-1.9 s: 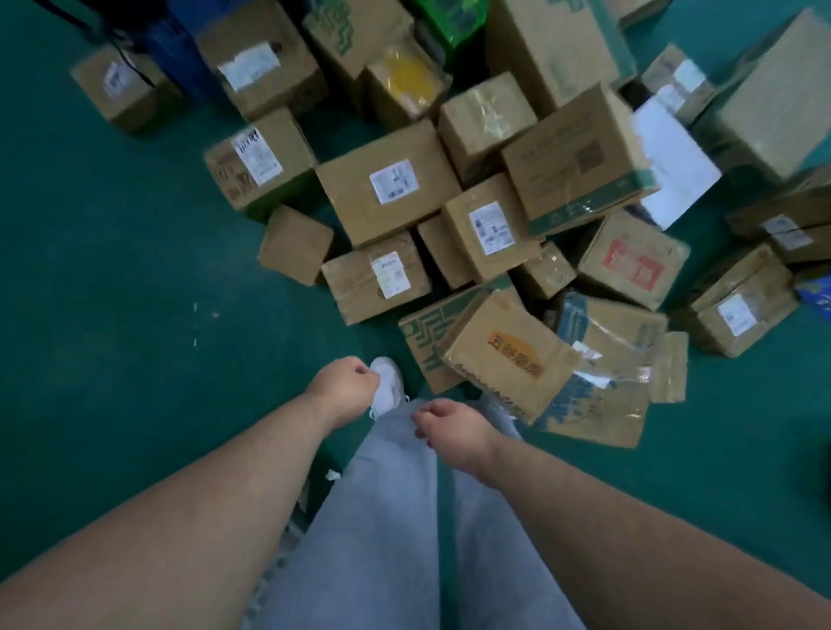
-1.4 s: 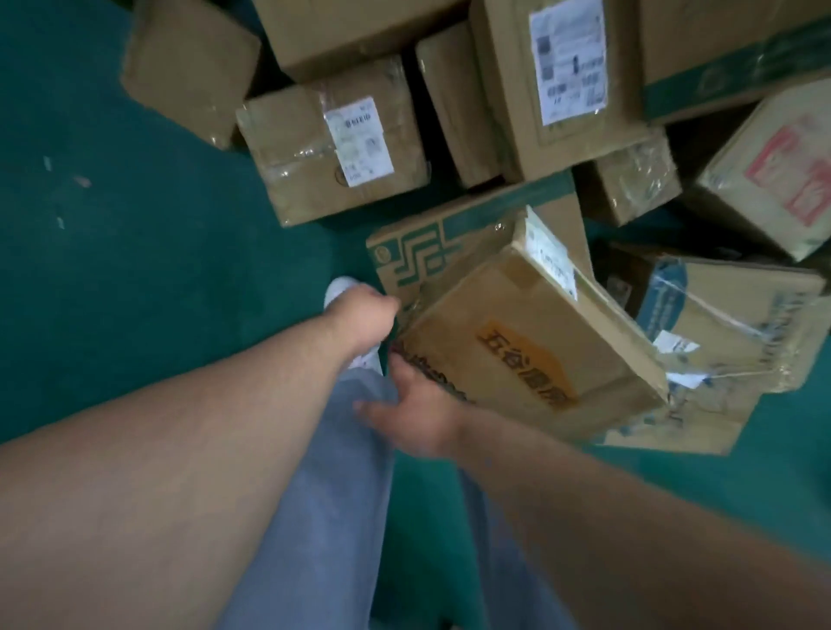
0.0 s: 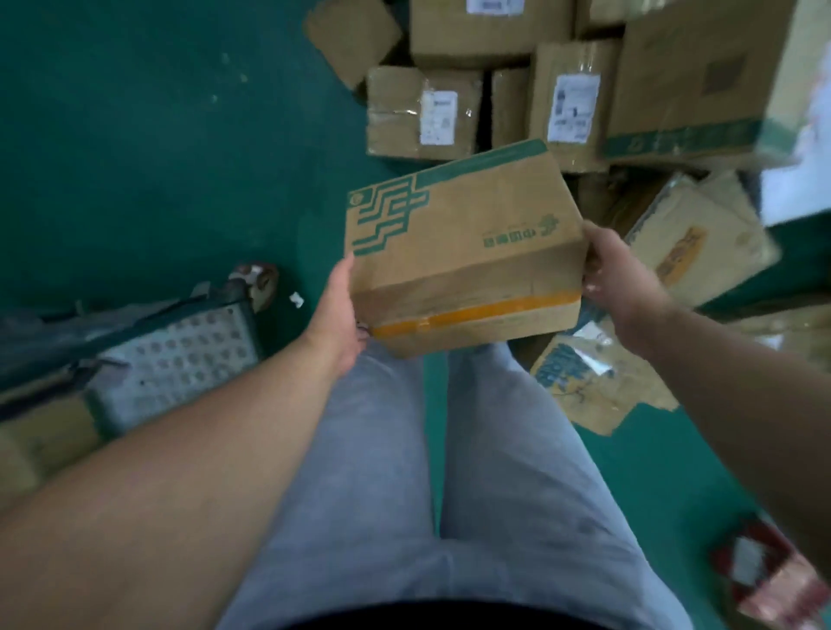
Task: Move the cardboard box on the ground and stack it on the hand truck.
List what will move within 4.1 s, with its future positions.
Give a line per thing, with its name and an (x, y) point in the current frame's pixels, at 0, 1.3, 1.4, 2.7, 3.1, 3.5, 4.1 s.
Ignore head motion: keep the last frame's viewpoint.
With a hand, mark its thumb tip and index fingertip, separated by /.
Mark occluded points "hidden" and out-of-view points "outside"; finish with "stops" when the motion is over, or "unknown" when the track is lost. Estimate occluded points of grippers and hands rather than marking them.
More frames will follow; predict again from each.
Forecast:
green-printed cardboard box with orange tape: (465, 249) (203, 618) (182, 598) (87, 540) (87, 540) (87, 540) hidden
left hand: (358, 257)/(391, 273) outside outside outside outside outside outside
right hand: (588, 226)/(564, 242) outside outside outside outside outside outside

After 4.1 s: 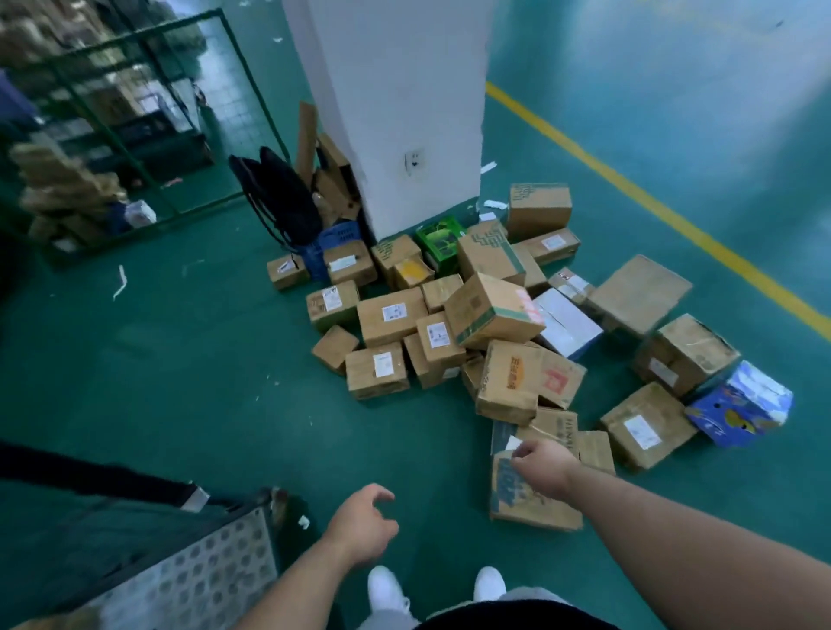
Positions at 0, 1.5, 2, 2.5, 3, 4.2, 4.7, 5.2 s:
green-striped cardboard box with three red stickers: (493, 312) (493, 312) (492, 305) (463, 279) (479, 303) (372, 392) outside outside
left hand: (387, 528)/(392, 500) (452, 280)/(450, 277) (476, 276)/(477, 272) (452, 281)/(449, 285) (441, 298)/(431, 316) (348, 430)/(342, 428) outside outside
right hand: (518, 461)/(514, 462) (489, 321)/(485, 321) (506, 293)/(496, 296) (452, 270)/(449, 276) (487, 282)/(524, 268) (386, 346)/(402, 342) (193, 534)/(235, 552) unknown

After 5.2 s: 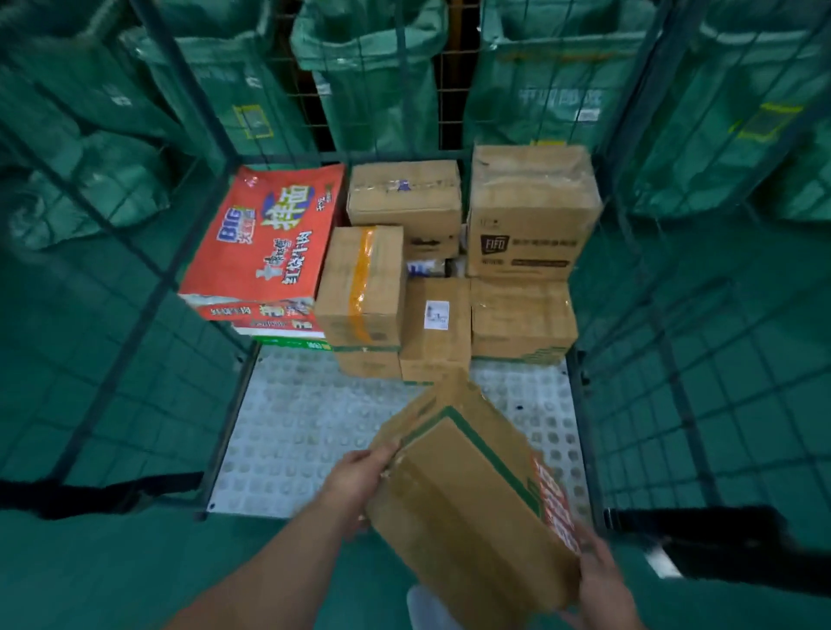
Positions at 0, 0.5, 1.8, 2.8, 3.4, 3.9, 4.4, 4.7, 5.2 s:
green-striped cardboard box with three red stickers: (474, 507) (473, 336) (430, 293) stops
left hand: (398, 435)/(392, 459) (446, 253)/(429, 261) (403, 325)/(399, 297) outside outside unknown

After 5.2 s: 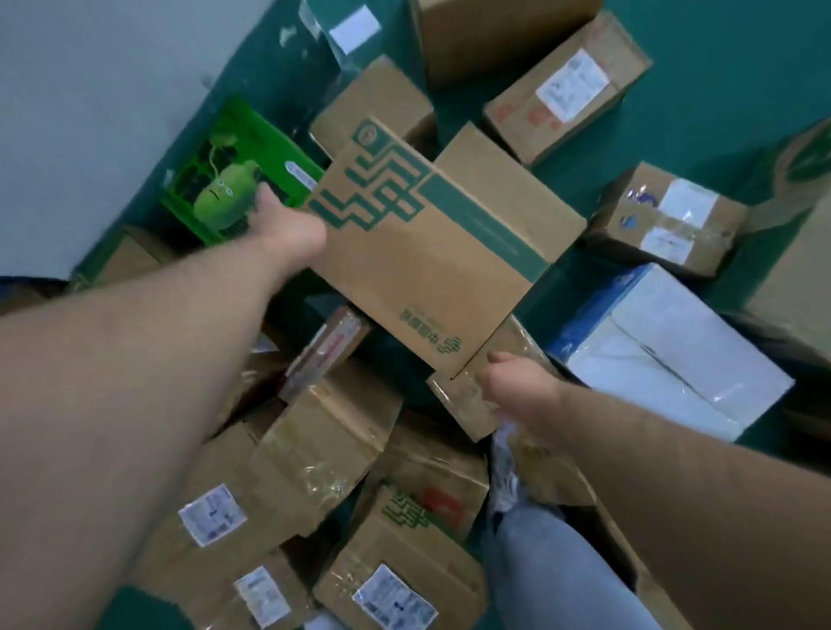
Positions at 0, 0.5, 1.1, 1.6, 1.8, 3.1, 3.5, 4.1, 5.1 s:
large green-printed postal box: (422, 247) (449, 324) hidden hidden hidden hidden hidden hidden outside
left hand: (312, 231)/(265, 192) (276, 403)/(284, 330) unknown
right hand: (488, 379)/(481, 367) (551, 575)/(549, 536) unknown

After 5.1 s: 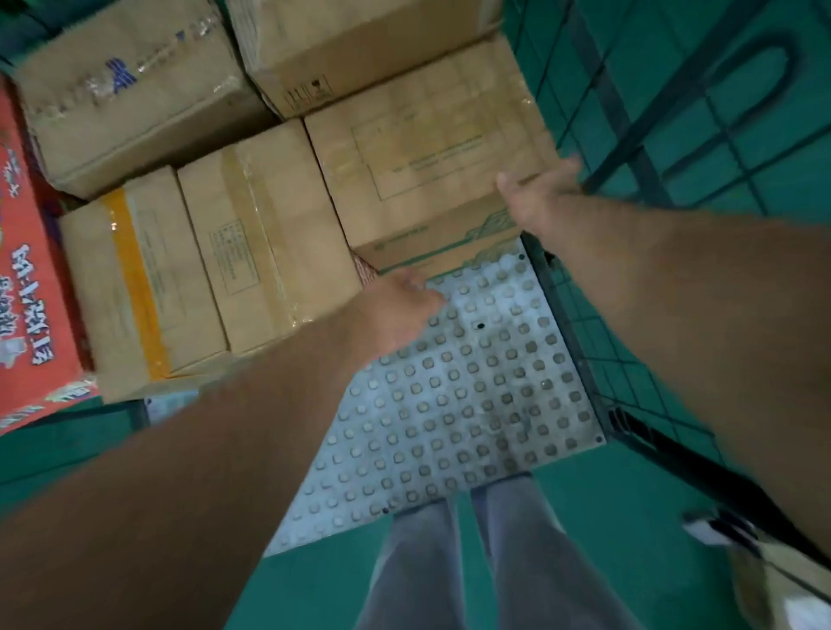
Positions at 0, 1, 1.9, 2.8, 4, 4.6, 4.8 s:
large green-printed postal box: (435, 156) (453, 172) stops
left hand: (435, 287)/(426, 280) outside outside outside outside outside outside
right hand: (507, 173)/(575, 161) outside outside outside outside outside outside

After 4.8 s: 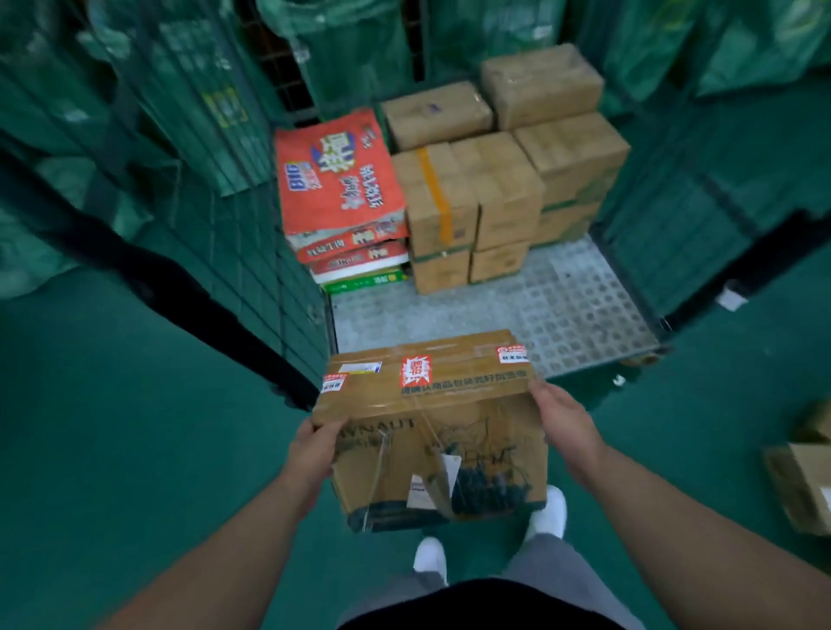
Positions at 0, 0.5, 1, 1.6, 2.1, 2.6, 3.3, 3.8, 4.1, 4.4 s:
HYNAUT cardboard box with blue print: (431, 429) (430, 312) (383, 290) (367, 269) (359, 268) (358, 267) (363, 269) (362, 269) (367, 268) (375, 265)
left hand: (347, 416)/(341, 419) (367, 308)/(366, 325) (341, 319)/(336, 334) (327, 284)/(321, 300) (316, 285)/(308, 298) (331, 271)/(345, 299) (341, 298)/(351, 308) (332, 297)/(335, 310) (336, 288)/(341, 309) (402, 315)/(402, 328)
right hand: (532, 374)/(527, 379) (496, 279)/(495, 288) (442, 272)/(444, 279) (420, 259)/(424, 261) (409, 263)/(418, 268) (405, 259)/(407, 275) (410, 273)/(412, 279) (409, 284)/(407, 286) (411, 277)/(414, 280) (451, 318)/(453, 330)

